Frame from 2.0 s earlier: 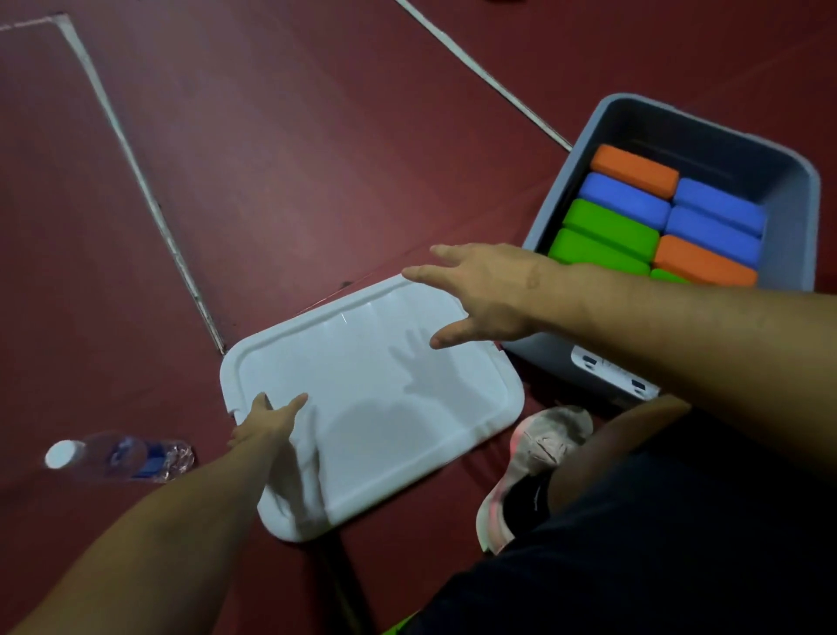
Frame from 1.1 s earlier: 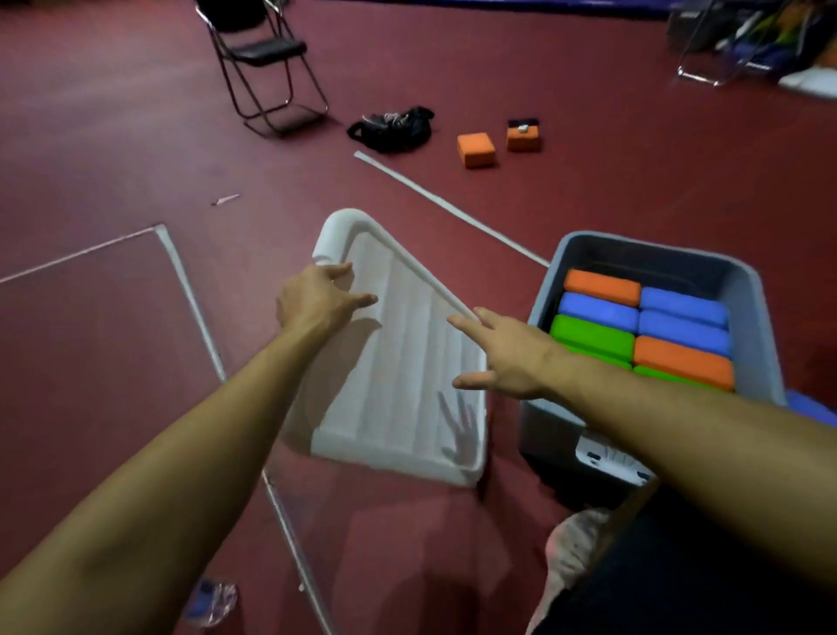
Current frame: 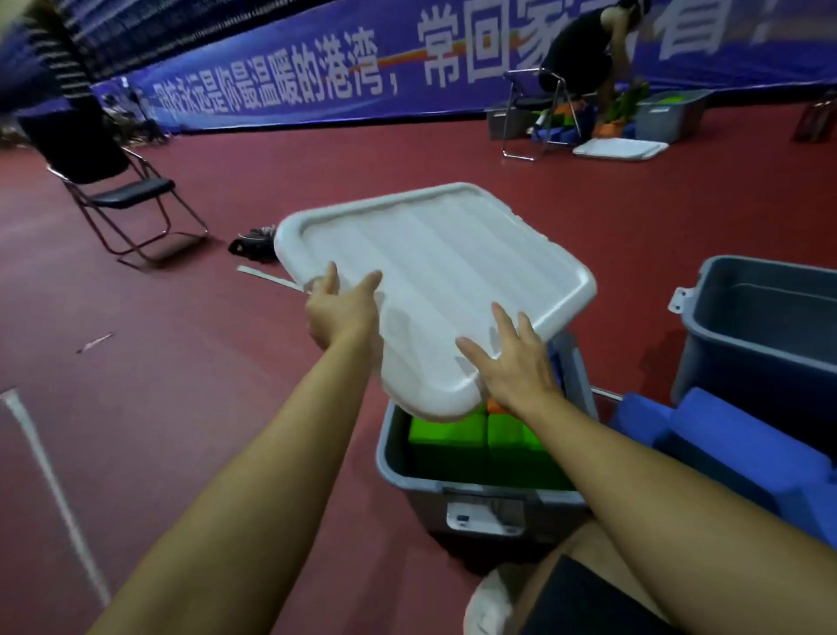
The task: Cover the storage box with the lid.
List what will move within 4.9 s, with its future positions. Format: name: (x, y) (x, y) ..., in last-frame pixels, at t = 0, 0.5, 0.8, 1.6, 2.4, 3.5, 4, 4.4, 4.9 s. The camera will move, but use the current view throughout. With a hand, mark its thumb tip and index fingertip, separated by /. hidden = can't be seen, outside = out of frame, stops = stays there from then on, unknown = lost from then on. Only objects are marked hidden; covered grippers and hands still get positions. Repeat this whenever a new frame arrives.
white plastic lid: (438, 288) (496, 389) (475, 396) (477, 397) (472, 396) (386, 417) (385, 429) (398, 423) (416, 412)
gray storage box packed with blocks: (484, 458) (484, 458) (484, 458) (484, 458) (484, 458) (424, 503) (425, 513) (443, 508) (450, 499)
left hand: (378, 271)/(332, 263) (473, 450)/(412, 426) (477, 486)/(439, 470) (475, 548)/(465, 472) (459, 463)/(458, 452) (438, 428)/(425, 408) (459, 416)/(443, 400) (486, 397)/(459, 379) (489, 400)/(459, 380)
right hand: (459, 339)/(494, 307) (522, 483)/(535, 436) (540, 498)/(526, 421) (576, 484)/(559, 420) (563, 493)/(560, 417) (470, 457)/(513, 420) (491, 463)/(545, 440) (507, 413)/(536, 381) (514, 409)/(540, 379)

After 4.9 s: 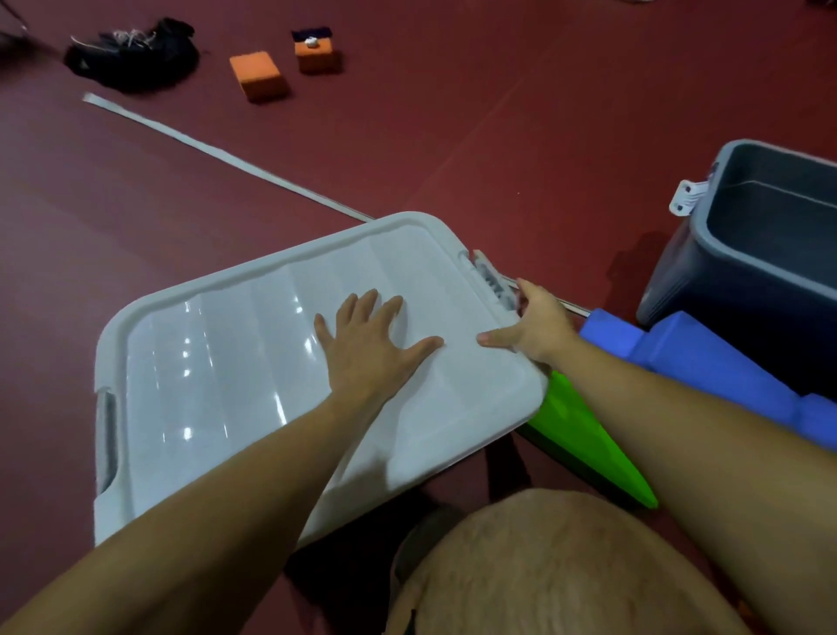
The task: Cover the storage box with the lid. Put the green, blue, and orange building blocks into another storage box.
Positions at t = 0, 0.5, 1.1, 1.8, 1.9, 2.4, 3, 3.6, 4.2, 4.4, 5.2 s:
white plastic lid: (318, 373) (312, 395) (255, 374) (105, 369) (101, 370) (100, 354) hidden hidden hidden hidden hidden
gray storage box packed with blocks: (373, 491) (385, 507) (335, 481) (212, 462) (208, 466) (184, 438) hidden hidden hidden hidden hidden
left hand: (438, 334)/(396, 297) (440, 334)/(398, 295) (392, 315)/(352, 282) (259, 295)/(222, 279) (258, 297)/(223, 283) (462, 269)/(439, 233) outside outside outside outside unknown
right hand: (470, 343)/(506, 298) (495, 368)/(513, 310) (467, 380)/(473, 297) (346, 336)/(354, 280) (341, 335)/(352, 280) (527, 312)/(555, 248) outside outside outside outside outside

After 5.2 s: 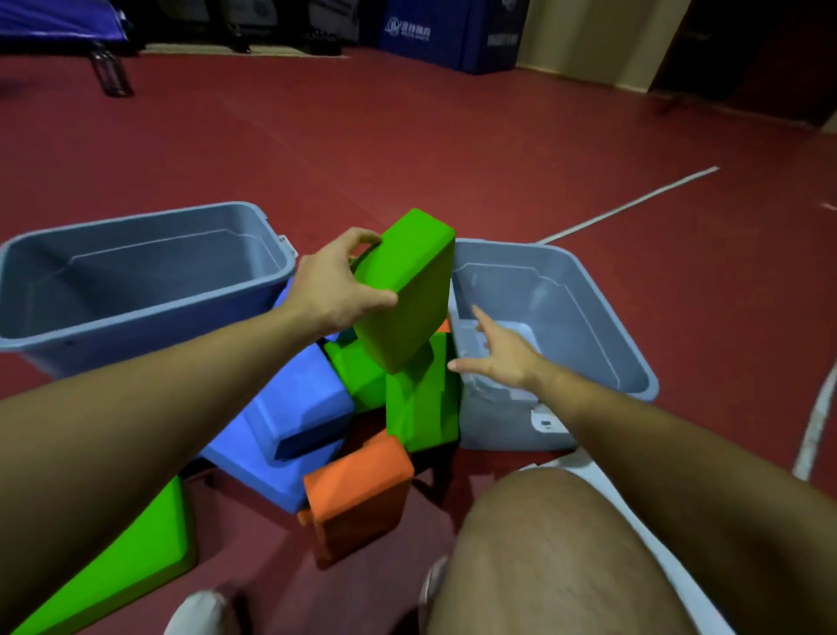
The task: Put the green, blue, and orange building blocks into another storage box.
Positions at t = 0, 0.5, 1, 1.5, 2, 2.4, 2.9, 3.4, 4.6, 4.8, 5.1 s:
gray open storage box: (543, 338) (543, 338) (543, 338) (543, 338) (543, 338) (543, 338) (543, 338) (547, 354) (551, 373) stops
green foam block: (405, 288) (410, 272) (496, 247) (522, 325) (547, 345) (569, 355) (574, 381) (572, 404) (582, 396) (581, 399) (581, 389)
green foam block: (422, 399) (422, 399) (422, 399) (422, 392) (452, 247) (516, 296) (513, 355) (506, 370) (513, 366) (513, 370) (513, 383)
left hand: (400, 300)/(384, 242) (402, 290)/(388, 212) (428, 308)/(401, 270) (432, 359)/(409, 342) (452, 256)/(433, 217) (507, 308)/(493, 267) (496, 357)/(502, 315) (498, 361)/(503, 328) (507, 368)/(508, 332) (501, 367)/(505, 325) (497, 383)/(505, 337)
right hand: (448, 366)/(474, 308) (435, 276)/(401, 190) (507, 268)/(520, 215) (526, 333)/(543, 289) (549, 348)/(569, 308) (578, 355)/(603, 324) (583, 395)/(592, 364) (582, 405)/(592, 378) (583, 385)/(611, 374) (587, 395)/(602, 371) (593, 404)/(593, 356)

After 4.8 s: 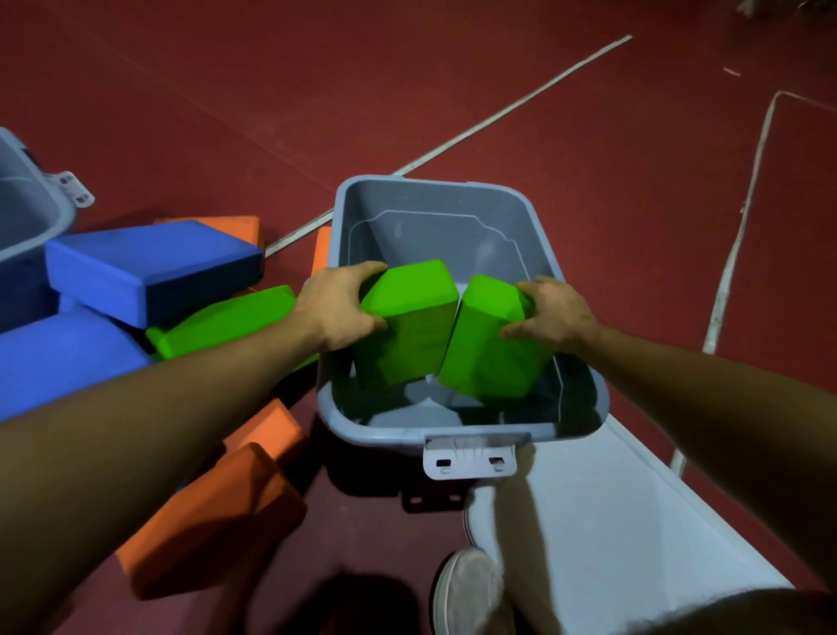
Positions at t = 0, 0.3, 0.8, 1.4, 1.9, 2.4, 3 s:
green foam block: (494, 338) (494, 326) (491, 365) stops
green foam block: (408, 321) (413, 335) (416, 364) (413, 368) stops
left hand: (385, 326)/(386, 267) (385, 345)/(390, 281) (396, 370)/(400, 316) (390, 375)/(393, 327) (387, 379)/(391, 333) (389, 380)/(393, 331) (395, 380)/(400, 328)
right hand: (498, 337)/(514, 303) (506, 347)/(503, 287) (503, 373)/(495, 316) (505, 379)/(493, 327) (499, 381)/(492, 329) stops

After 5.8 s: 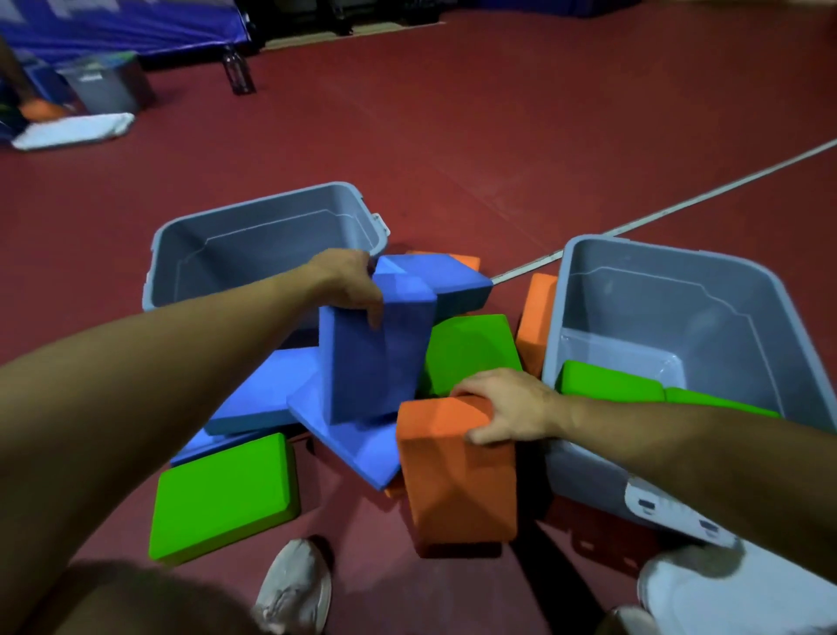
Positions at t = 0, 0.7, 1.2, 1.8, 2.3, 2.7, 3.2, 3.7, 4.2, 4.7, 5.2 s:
blue foam block: (377, 343) (497, 171) (628, 169) (685, 281) (667, 327) (649, 334) (634, 350) (641, 349) (648, 348) (591, 333) (591, 333)
orange foam block: (458, 469) (547, 270) (692, 255) (734, 342) (714, 371) (707, 374) (695, 378) (699, 379) (703, 377) (716, 376) (716, 376)
green foam block: (471, 351) (471, 351) (471, 351) (471, 351) (471, 351) (471, 351) (471, 351) (471, 351) (471, 351) (471, 351) (454, 351)
left hand: (383, 323)/(373, 284) (456, 211)/(459, 130) (559, 214)/(568, 131) (625, 302)/(637, 238) (623, 347)/(641, 299) (612, 353)/(624, 309) (613, 364)/(620, 336) (626, 380)/(618, 339) (622, 360)/(606, 339) (464, 324)/(452, 283) (398, 323)/(419, 267)
right hand: (460, 437)/(448, 396) (609, 272)/(624, 272) (726, 272)/(770, 279) (760, 363)/(800, 331) (749, 390)/(748, 350) (740, 387)/(733, 349) (733, 388)/(720, 357) (699, 402)/(710, 371) (691, 396)/(703, 370) (548, 330)/(561, 295) (439, 372)/(428, 330)

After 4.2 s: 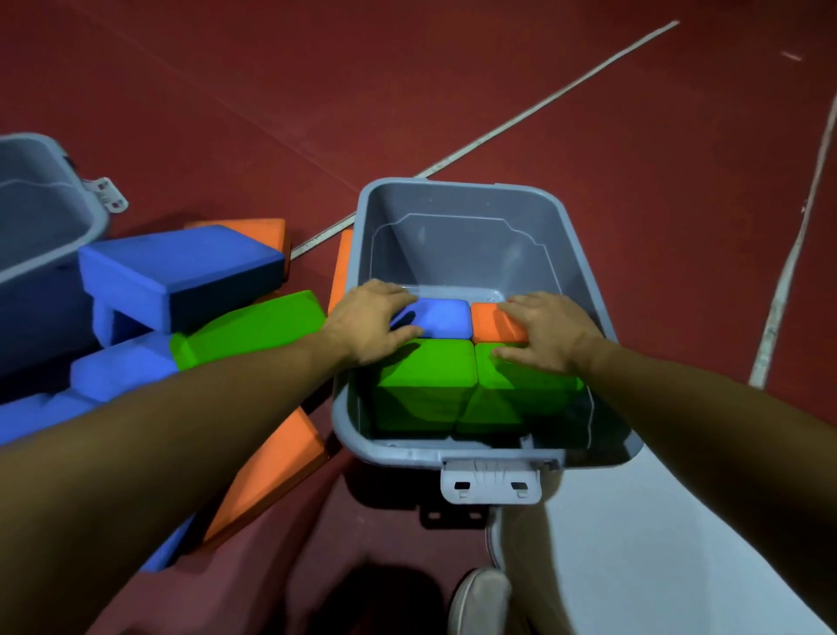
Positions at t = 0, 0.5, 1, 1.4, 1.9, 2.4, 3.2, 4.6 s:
blue foam block: (432, 318) (358, 318) stops
blue foam block: (180, 276) (180, 276) (148, 270) (153, 275) (106, 265) (79, 270) (25, 206) (433, 249)
green foam block: (251, 334) (251, 334) (223, 359) (228, 359) (241, 356) (276, 357) (226, 265) (520, 269)
left hand: (421, 329)/(410, 303) (226, 325)/(196, 271) (139, 340)/(143, 256) (138, 319)/(146, 260) (141, 309)/(105, 235) (131, 311)/(83, 231) (105, 252)/(29, 175) (443, 253)/(445, 203)
right hand: (492, 352)/(505, 315) (323, 316)/(340, 264) (213, 394)/(187, 340) (243, 396)/(191, 382) (267, 368)/(239, 363) (302, 368)/(245, 342) (273, 329)/(281, 243) (521, 280)/(546, 242)

